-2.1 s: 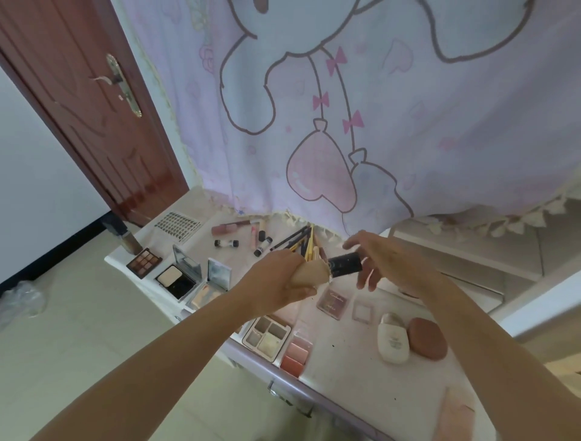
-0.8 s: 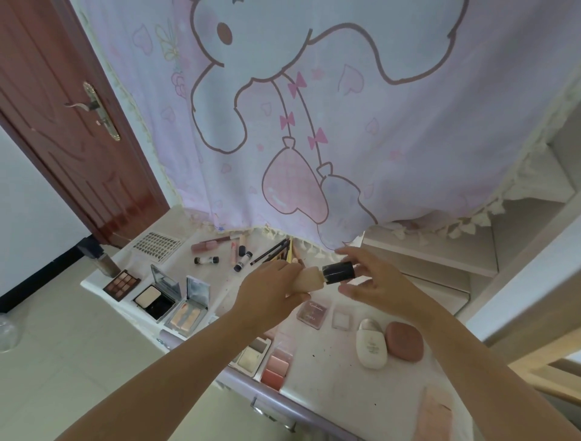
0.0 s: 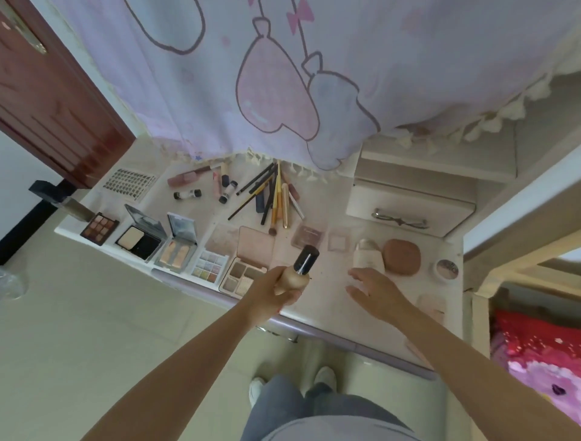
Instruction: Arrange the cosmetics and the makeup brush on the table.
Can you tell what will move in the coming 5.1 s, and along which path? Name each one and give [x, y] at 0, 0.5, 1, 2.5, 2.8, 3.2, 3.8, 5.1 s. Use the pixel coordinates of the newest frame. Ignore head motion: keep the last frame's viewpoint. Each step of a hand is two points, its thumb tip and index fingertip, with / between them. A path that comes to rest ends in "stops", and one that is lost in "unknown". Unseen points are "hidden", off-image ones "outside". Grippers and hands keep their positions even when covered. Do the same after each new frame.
beige foundation bottle with black cap: [299, 270] [314, 282] stops
peach cosmetic tube: [429, 316] [429, 316] [429, 316] [368, 321] [359, 323] [347, 335] [338, 327] [350, 304]
left hand: [299, 294]/[300, 279] [316, 299]/[318, 280] [305, 299]/[312, 277] [362, 333]/[353, 329] [357, 330]/[354, 331] [350, 330]/[346, 339] [334, 332]/[334, 329] [350, 328]/[341, 313]
right hand: [345, 285]/[345, 270] [346, 327]/[345, 316] [344, 325]/[345, 311] [378, 299]/[379, 290] [392, 311]/[381, 303] [381, 316]/[367, 295] [358, 307]/[346, 297] [434, 279]/[436, 256]

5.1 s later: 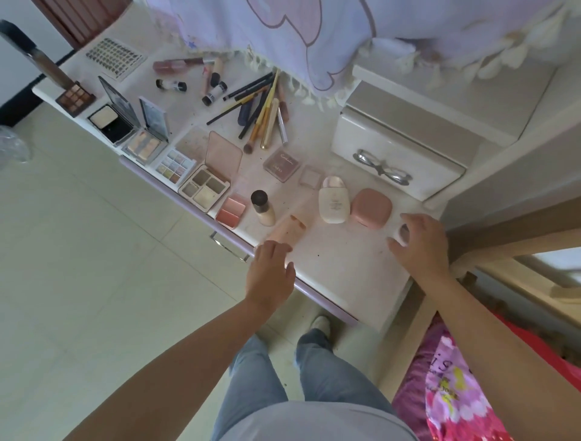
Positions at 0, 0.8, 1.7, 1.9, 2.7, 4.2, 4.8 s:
small round concealer pot: [404, 235] [406, 260] [381, 294] [379, 277] [364, 280] [309, 262] [309, 252]
round clear lid with black lettering: [405, 233] [398, 255] hidden hidden [371, 281] [338, 248] [330, 238]
left hand: [288, 260]/[286, 245] [420, 252]/[392, 244] [385, 280]/[366, 282] [373, 243]/[365, 269] [353, 241]/[366, 287] [290, 241]/[303, 258] [293, 263]/[296, 267]
right hand: [392, 239]/[404, 218] [402, 236]/[374, 259] [371, 270]/[347, 280] [378, 257]/[362, 267] [368, 289]/[367, 260] [339, 258]/[340, 236] [327, 249]/[336, 226]

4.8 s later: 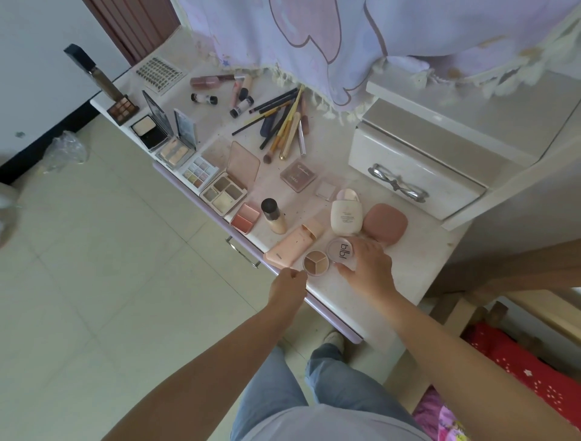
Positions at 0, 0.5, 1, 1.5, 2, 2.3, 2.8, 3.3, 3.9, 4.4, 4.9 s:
dusty pink cushion compact: [385, 224] [382, 231] [406, 278] [395, 284] [360, 295] [346, 296] [351, 293] [354, 288] stops
cream oval sunscreen bottle: [346, 214] [346, 214] [346, 214] [346, 214] [346, 214] [346, 214] [346, 214] [342, 214] [386, 184] [569, 86] outside
left hand: [300, 272]/[303, 277] [330, 257]/[328, 251] [403, 305]/[397, 257] [398, 309]/[390, 263] [340, 310]/[350, 282] [325, 313]/[329, 288] [331, 298]/[325, 284] [300, 252]/[300, 245] [369, 216]/[356, 163] [535, 145]/[528, 66] outside
right hand: [336, 261]/[347, 238] [378, 249]/[387, 216] [392, 301]/[401, 264] [381, 305]/[385, 270] [382, 263]/[372, 275] [379, 264]/[373, 273] [376, 260]/[371, 269] [331, 207]/[352, 189] [394, 158]/[401, 168] outside outside

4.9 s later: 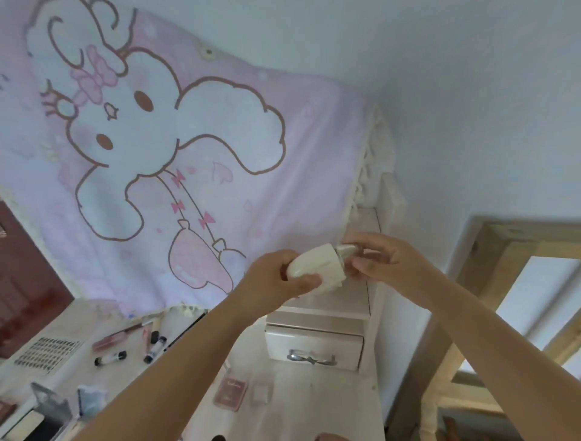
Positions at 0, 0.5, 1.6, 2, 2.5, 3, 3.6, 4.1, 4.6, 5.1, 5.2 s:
cream oval sunscreen bottle: [319, 268] [313, 276] [327, 279] [335, 313] [354, 365] [351, 403] [354, 382] [347, 379] stops
small clear square case: [261, 393] [261, 393] [261, 393] [261, 393] [261, 393] [261, 393] [261, 393] [268, 389] [276, 386] [285, 382] [291, 378]
left hand: [321, 276]/[314, 274] [311, 282]/[307, 280] [317, 278]/[326, 287] [328, 319]/[329, 316] [335, 381]/[334, 365] [310, 401]/[309, 399] [303, 397]/[305, 403] [278, 393]/[275, 397] [256, 391]/[260, 379] [284, 395]/[282, 372] [288, 393]/[290, 376]
right hand: [349, 262]/[336, 248] [343, 273]/[330, 250] [357, 258]/[353, 254] [353, 290]/[346, 266] [351, 375]/[358, 329] [348, 404]/[355, 380] [357, 385]/[360, 364] [349, 385]/[351, 360] [349, 389]/[343, 364] [310, 393]/[306, 373] [302, 394]/[297, 365]

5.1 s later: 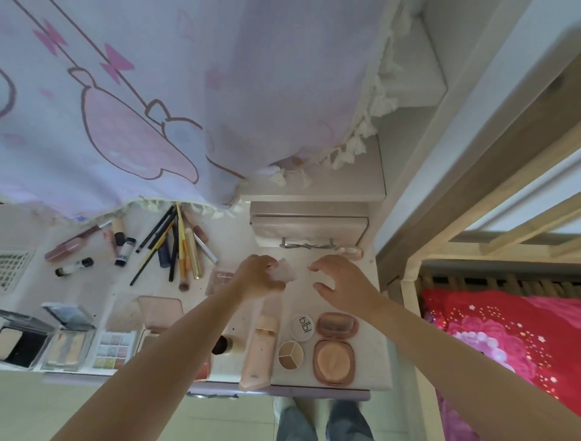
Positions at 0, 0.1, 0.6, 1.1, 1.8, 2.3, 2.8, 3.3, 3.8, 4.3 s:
small clear square case: [281, 271] [289, 270] [315, 267] [321, 276] [298, 290] [308, 286] stops
small four-shade reddish eyeshadow palette: [219, 282] [219, 282] [219, 282] [219, 282] [219, 282] [219, 282] [218, 285] [208, 257] [205, 260] [231, 261]
left hand: [282, 285]/[277, 262] [288, 286]/[287, 267] [313, 289]/[317, 244] [306, 300]/[305, 258] [288, 308]/[288, 291] [282, 279]/[275, 277] [166, 292]/[166, 289] [206, 270]/[206, 235] [203, 286]/[192, 214] [210, 283]/[214, 253]
right hand: [312, 282]/[306, 263] [304, 286]/[295, 257] [323, 289]/[328, 277] [331, 285]/[340, 288] [319, 279]/[315, 281] [321, 283]/[314, 288] [219, 296]/[217, 270] [207, 274]/[191, 258] [212, 263]/[194, 243] [258, 229]/[254, 236]

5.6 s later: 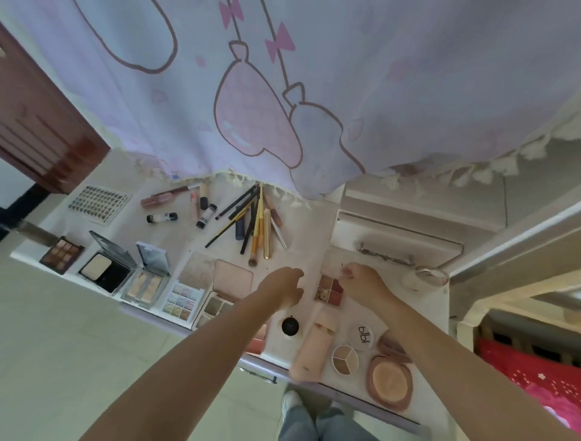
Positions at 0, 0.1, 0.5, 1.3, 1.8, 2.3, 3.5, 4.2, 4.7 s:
slim white cosmetic pen: [279, 235] [279, 235] [279, 235] [282, 225] [255, 151] [218, 56] [235, 62] [240, 94] [267, 181]
left hand: [302, 285]/[301, 267] [288, 274]/[292, 264] [221, 241]/[222, 228] [203, 220]/[213, 207] [234, 149]/[239, 156] [203, 62]/[182, 82] [200, 48]/[215, 66] [209, 82]/[221, 100] [248, 176]/[231, 189]
right hand: [344, 277]/[341, 276] [335, 267]/[334, 269] [284, 249]/[285, 256] [289, 231]/[294, 236] [272, 123]/[269, 152] [235, 2]/[231, 45] [259, 33]/[235, 41] [262, 83]/[240, 64] [316, 182]/[308, 182]

